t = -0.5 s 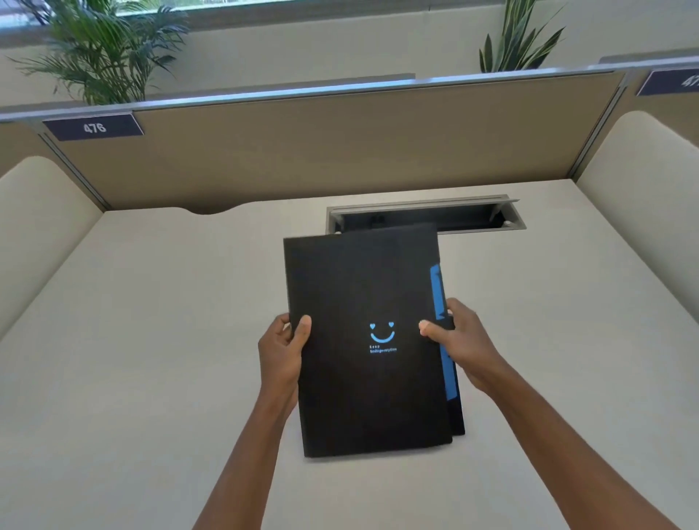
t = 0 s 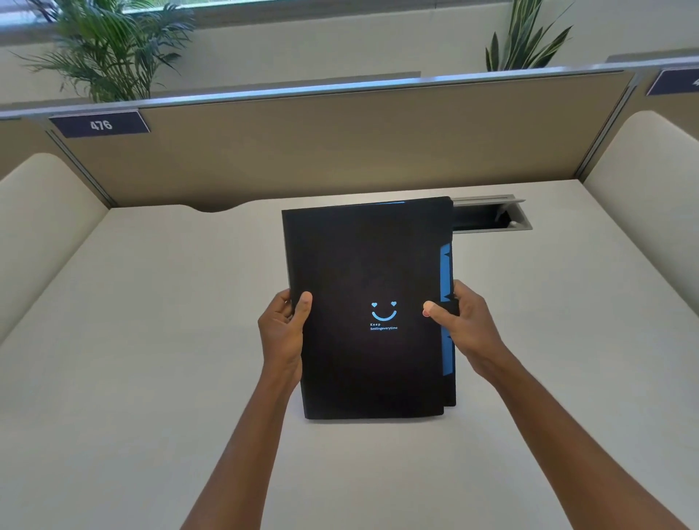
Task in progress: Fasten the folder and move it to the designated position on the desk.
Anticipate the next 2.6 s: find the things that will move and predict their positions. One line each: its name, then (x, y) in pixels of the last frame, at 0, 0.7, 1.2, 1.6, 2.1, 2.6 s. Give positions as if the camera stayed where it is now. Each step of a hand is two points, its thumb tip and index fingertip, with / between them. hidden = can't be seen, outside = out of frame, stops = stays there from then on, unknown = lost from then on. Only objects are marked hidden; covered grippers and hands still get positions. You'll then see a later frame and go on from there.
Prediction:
black folder with blue smiley: (371, 311) (308, 294) (279, 268) (271, 269) (273, 270) (275, 274)
left hand: (308, 293)/(307, 288) (251, 274)/(246, 274) (231, 250)/(227, 250) (225, 250)/(223, 251) (226, 254)/(227, 258) (227, 257)/(225, 261)
right hand: (425, 299)/(429, 291) (352, 271)/(359, 265) (321, 251)/(330, 246) (309, 254)/(315, 253) stops

